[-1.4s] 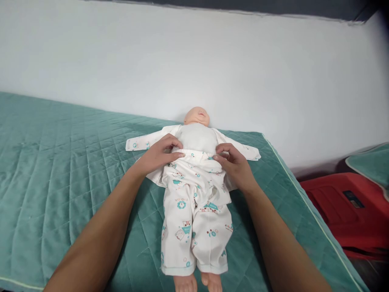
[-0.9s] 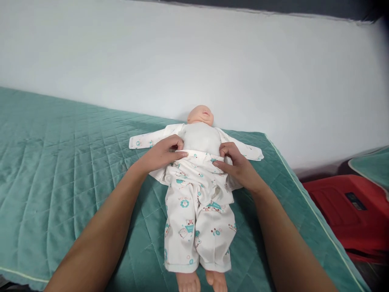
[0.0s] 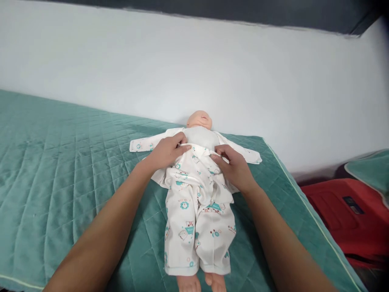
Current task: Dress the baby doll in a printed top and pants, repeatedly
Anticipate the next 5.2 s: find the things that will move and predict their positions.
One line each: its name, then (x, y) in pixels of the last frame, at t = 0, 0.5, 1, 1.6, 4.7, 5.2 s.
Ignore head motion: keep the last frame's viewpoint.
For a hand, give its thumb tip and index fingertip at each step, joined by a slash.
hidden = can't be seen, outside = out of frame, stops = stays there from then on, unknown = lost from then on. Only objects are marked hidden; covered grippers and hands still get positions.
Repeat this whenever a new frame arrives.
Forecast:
baby doll: (199, 135) (197, 131) (198, 133) (198, 133) (203, 130) (202, 128)
left hand: (191, 145)/(182, 147) (186, 137)/(179, 141) (175, 151)/(177, 150) (175, 151)/(178, 151) unknown
right hand: (213, 154)/(218, 156) (218, 137)/(219, 142) (222, 158)/(221, 157) (219, 158)/(216, 158) (212, 158)/(209, 147) (211, 153)/(208, 149)

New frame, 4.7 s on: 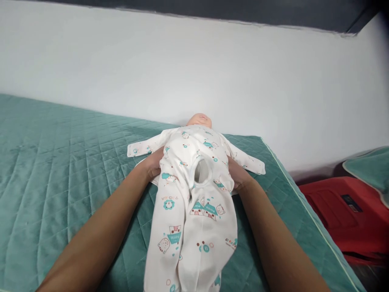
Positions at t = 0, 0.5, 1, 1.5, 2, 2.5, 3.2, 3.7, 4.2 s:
baby doll: (199, 132) (197, 130) (196, 132) (194, 132) (195, 131) (194, 133) (192, 132) (191, 129) (195, 133)
white printed baby pants: (193, 204) (197, 205) (199, 203) (198, 203) (202, 203) (202, 204) (200, 205) (199, 200) (196, 200)
right hand: (208, 161)/(205, 149) (207, 156)/(204, 151) (211, 155)/(208, 151) (218, 150)/(217, 149) (220, 146)/(220, 150) (217, 146)/(217, 152) (208, 145)/(212, 150) (204, 133)/(211, 144) (217, 151)/(216, 146)

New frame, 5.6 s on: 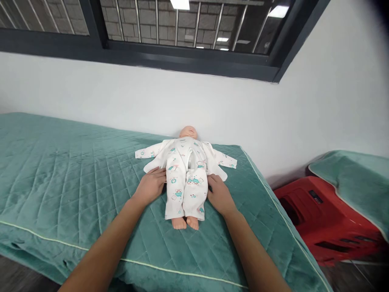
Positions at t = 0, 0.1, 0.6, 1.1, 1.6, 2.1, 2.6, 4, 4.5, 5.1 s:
white printed baby pants: (186, 178) (186, 178) (186, 178) (186, 178) (186, 178) (187, 177) (185, 181) (187, 182) (188, 185) (188, 187)
left hand: (164, 179)/(174, 179) (161, 181)/(173, 181) (154, 177)/(161, 174) (152, 177)/(158, 178) (172, 220)/(179, 214) (170, 215)/(177, 213) (160, 231)/(163, 225) (197, 229)/(202, 218) (185, 237)/(196, 231) (164, 186)/(167, 184)
right hand: (207, 186)/(203, 186) (206, 185)/(203, 187) (206, 183)/(205, 187) (208, 180)/(205, 184) (189, 226)/(182, 216) (186, 215)/(182, 211) (181, 229)/(172, 223) (207, 231)/(196, 225) (207, 239)/(197, 230) (204, 192)/(200, 192)

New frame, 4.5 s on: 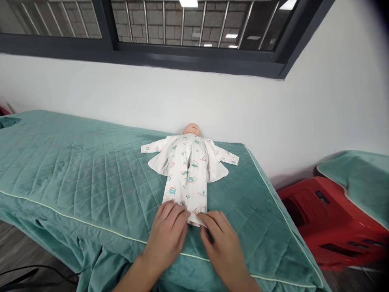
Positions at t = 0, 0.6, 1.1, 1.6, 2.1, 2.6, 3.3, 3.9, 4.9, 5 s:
white printed baby top: (165, 152) (165, 152) (163, 149) (165, 149) (181, 142) (188, 146) (191, 147) (188, 145) (187, 148) (187, 148)
left hand: (183, 221)/(193, 215) (166, 178)/(169, 176) (155, 159)/(154, 158) (155, 148)/(155, 153) (170, 149)/(172, 151) (190, 133)/(192, 131) (191, 133)/(193, 135) (190, 130)/(193, 131) stops
right hand: (203, 224)/(195, 215) (204, 185)/(200, 184) (218, 169)/(216, 169) (219, 159)/(222, 161) (198, 155)/(195, 158) (194, 133)/(198, 134) (197, 134)/(197, 137) (194, 130)/(193, 132) (193, 136)/(192, 132) (192, 136)/(191, 132)

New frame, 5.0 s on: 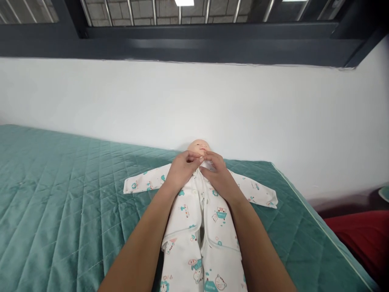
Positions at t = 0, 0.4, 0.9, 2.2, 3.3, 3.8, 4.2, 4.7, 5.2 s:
left hand: (202, 160)/(200, 158) (198, 167)/(202, 157) (196, 168)/(203, 158) (199, 167)/(200, 157) (191, 178)/(194, 174) (194, 177)/(197, 182) (194, 178)/(198, 180) (195, 179)/(199, 180) (197, 182)/(197, 181)
right hand: (203, 168)/(200, 160) (200, 168)/(201, 159) (201, 168)/(201, 161) (201, 167)/(198, 159) (205, 199)/(205, 190) (205, 188)/(205, 187) (203, 187)/(205, 183) (204, 182)/(202, 181) (197, 189)/(199, 180)

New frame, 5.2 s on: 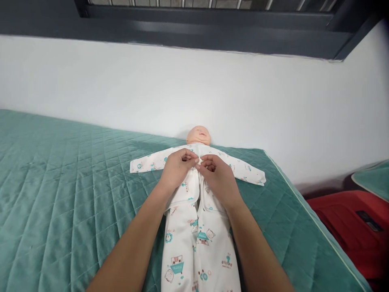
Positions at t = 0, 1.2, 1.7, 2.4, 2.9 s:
left hand: (198, 159)/(198, 158) (197, 152)/(203, 144) (195, 152)/(201, 144) (194, 169)/(196, 170) (199, 177)/(200, 182)
right hand: (198, 165)/(200, 159) (203, 160)/(202, 154) (198, 154)/(197, 148) (201, 180)/(203, 176) (203, 181)/(202, 182)

